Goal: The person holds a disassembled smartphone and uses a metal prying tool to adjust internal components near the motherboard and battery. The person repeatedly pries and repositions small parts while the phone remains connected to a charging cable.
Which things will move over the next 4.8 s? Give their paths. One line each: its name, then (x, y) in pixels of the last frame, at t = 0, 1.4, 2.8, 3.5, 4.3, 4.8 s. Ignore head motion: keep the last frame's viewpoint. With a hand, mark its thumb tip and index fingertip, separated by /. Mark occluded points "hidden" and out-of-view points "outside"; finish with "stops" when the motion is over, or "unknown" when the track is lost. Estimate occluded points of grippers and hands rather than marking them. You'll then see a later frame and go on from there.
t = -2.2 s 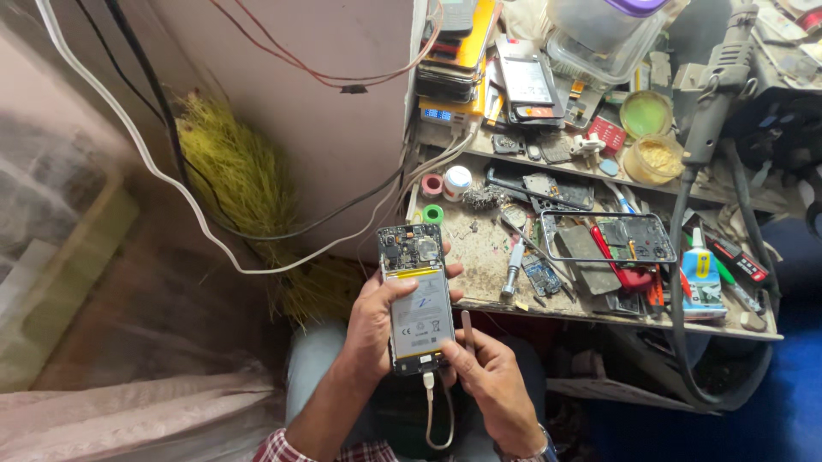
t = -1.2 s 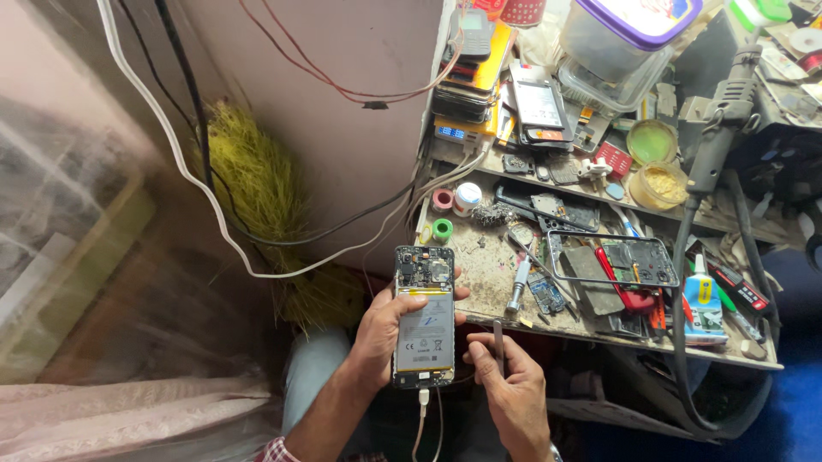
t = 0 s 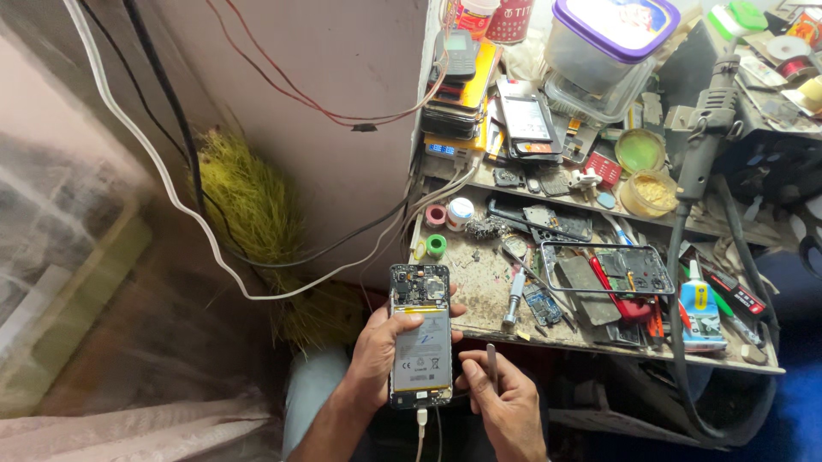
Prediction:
disassembled smartphone: (420, 336) (423, 337) (420, 335) (423, 354) (456, 406) (455, 409)
metal prying tool: (492, 368) (456, 255) (478, 349) (475, 367) (518, 384) (520, 384)
white charging cable: (420, 443) (420, 444) (421, 437) (446, 451) outside outside
left hand: (416, 316)/(445, 288) (419, 317)/(436, 295) (417, 313)/(443, 286) (416, 341)/(426, 304) (408, 348)/(419, 330) (406, 347)/(418, 333)
right hand: (468, 365)/(461, 357) (429, 270)/(431, 269) (465, 335)/(474, 322) (452, 378)/(442, 372) (494, 404)/(483, 408) (496, 405)/(484, 411)

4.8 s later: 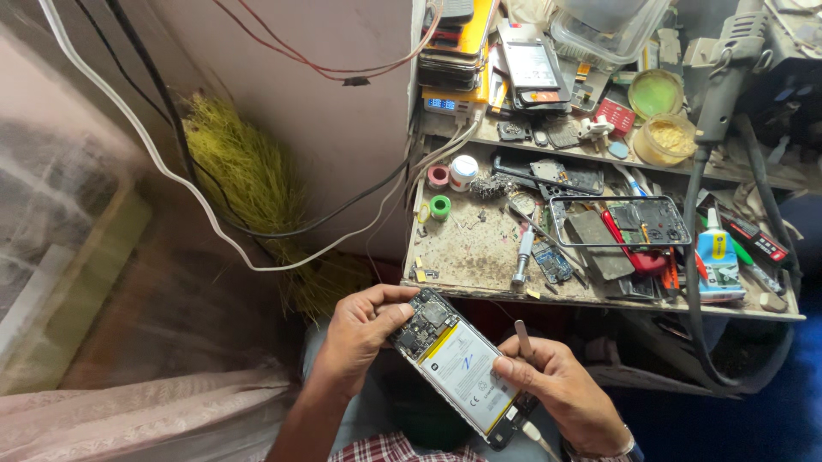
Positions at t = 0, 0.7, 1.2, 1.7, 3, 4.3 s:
disassembled smartphone: (459, 367) (459, 363) (453, 362) (446, 361) (446, 362) (423, 303)
metal prying tool: (524, 341) (524, 340) (516, 344) (513, 347) (512, 350) (469, 278)
white charging cable: (546, 447) (535, 439) (517, 436) hidden hidden (440, 380)
left hand: (407, 309)/(419, 295) (406, 310)/(418, 291) (407, 309)/(417, 289) (404, 307)/(417, 288) (396, 304)/(411, 287) (420, 286)/(428, 274)
right hand: (499, 362)/(488, 368) (497, 362)/(489, 370) (490, 366)/(483, 371) (488, 367)/(482, 372) (490, 370)/(480, 369) (452, 273)/(449, 261)

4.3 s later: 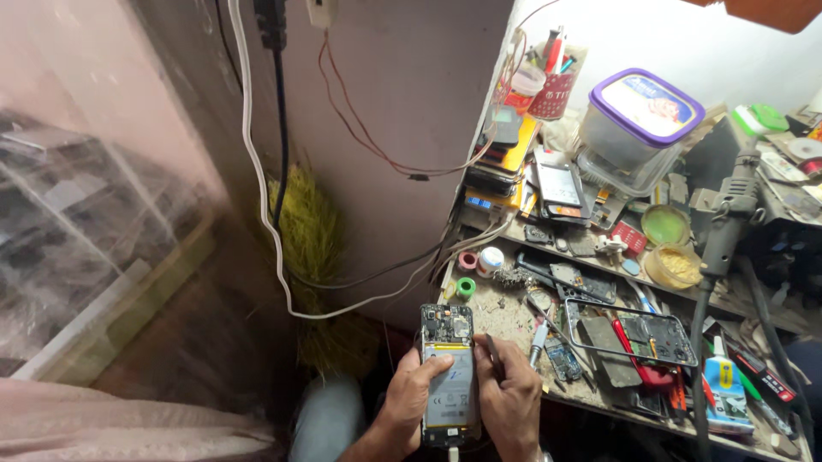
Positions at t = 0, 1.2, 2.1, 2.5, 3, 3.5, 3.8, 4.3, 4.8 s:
metal prying tool: (495, 358) (502, 383) (524, 429) (486, 452) (489, 449) (482, 450) (489, 444) (541, 425) (493, 422)
white charging cable: (453, 456) (451, 455) outside outside outside outside outside outside outside
left hand: (448, 358)/(456, 348) (449, 353)/(463, 341) (449, 352)/(461, 338) (446, 356)/(456, 336) (452, 354)/(458, 332) (453, 354)/(461, 333) (450, 356)/(459, 337) stops
right hand: (479, 350)/(478, 339) (498, 373)/(493, 354) (495, 426)/(489, 412) (454, 455)/(447, 459) (457, 450)/(448, 461) (456, 452)/(447, 457) (468, 447)/(462, 447) (525, 388)/(530, 380) (470, 424)/(461, 429)

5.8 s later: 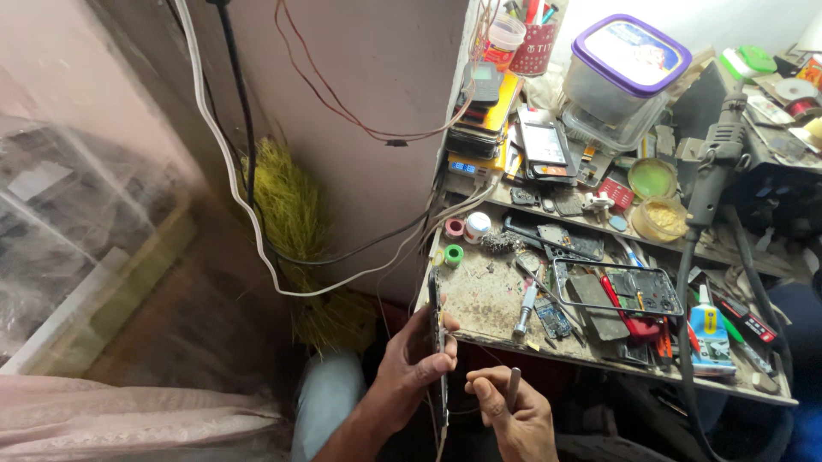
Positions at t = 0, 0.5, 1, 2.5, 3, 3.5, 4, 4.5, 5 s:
disassembled smartphone: (438, 346) (441, 347) (419, 346) (375, 334) (424, 325) (454, 321) (454, 321) (449, 325) (447, 331)
metal prying tool: (511, 389) (556, 380) (520, 355) (432, 296) (511, 337) (508, 346) (507, 346) (499, 351) (475, 380)
white charging cable: (439, 447) (448, 443) (422, 440) (378, 423) (424, 425) (454, 424) (452, 424) (445, 422) (434, 410)
left hand: (453, 359)/(457, 316) (453, 359)/(446, 312) (426, 345)/(409, 300) (382, 330)/(388, 293) (437, 330)/(424, 288) (484, 345)/(440, 277) (471, 340)/(448, 281) (462, 340)/(446, 284) (451, 355)/(450, 295)
right hand: (482, 385)/(471, 379) (532, 369)/(496, 373) (563, 351)/(526, 352) (421, 316)/(434, 308) (484, 339)/(476, 332) (488, 350)/(472, 341) (482, 349)/(470, 338) (471, 353)/(462, 342) (482, 352)/(481, 321)

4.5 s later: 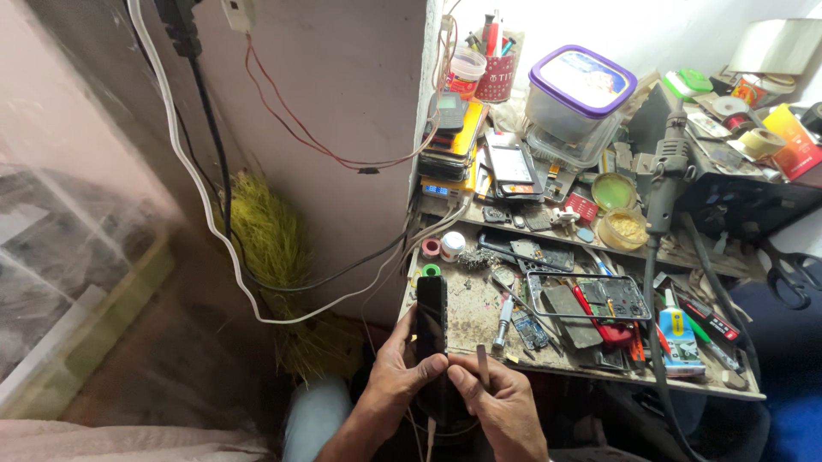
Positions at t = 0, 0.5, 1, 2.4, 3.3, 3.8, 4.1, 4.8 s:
disassembled smartphone: (432, 344) (428, 351) (410, 332) (428, 345) stops
metal prying tool: (483, 367) (457, 399) (540, 386) (531, 368) stops
white charging cable: (430, 443) (419, 431) (409, 421) (433, 422) stops
left hand: (443, 359)/(428, 303) (432, 375)/(432, 314) (377, 304)/(440, 300) (435, 334)/(451, 321) stops
right hand: (455, 371)/(447, 360) (462, 370)/(459, 339) (522, 354)/(518, 333) (517, 345)/(517, 337) stops

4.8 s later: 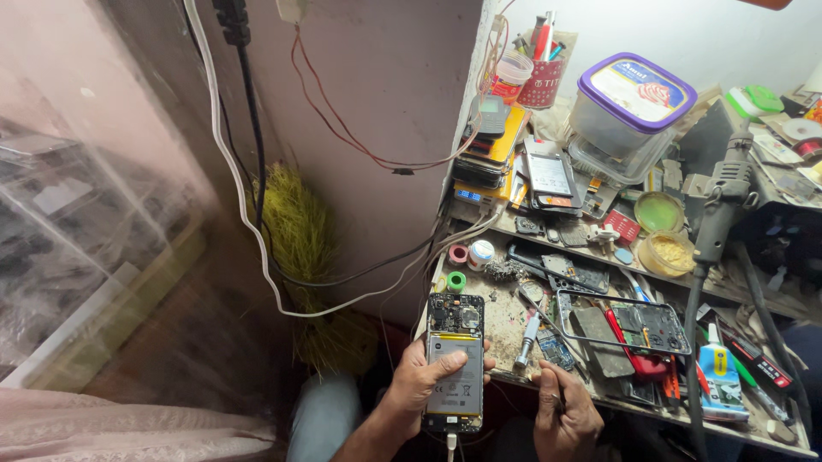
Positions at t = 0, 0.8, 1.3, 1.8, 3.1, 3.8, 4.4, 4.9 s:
disassembled smartphone: (453, 362) (454, 368) (453, 366) (421, 367) (427, 340) (429, 340) (420, 340) (435, 340)
metal prying tool: (560, 395) (564, 401) (525, 439) (569, 422) (571, 409) (570, 410) (570, 413) (570, 417)
white charging cable: (451, 449) outside outside outside (430, 444) (438, 436) (422, 436) (445, 451)
left hand: (463, 353)/(475, 339) (462, 355)/(476, 340) (460, 357)/(471, 346) (424, 346)/(430, 331) (429, 323)/(436, 299) (429, 320)/(433, 299) (416, 312)/(430, 302) (424, 336)/(431, 301)
right hand: (546, 372)/(546, 362) (551, 377)/(552, 367) (508, 389)/(506, 367) (553, 396)/(552, 380) (560, 384)/(566, 379) (561, 388)/(568, 384) (563, 376)/(569, 373) (563, 391)/(570, 385)

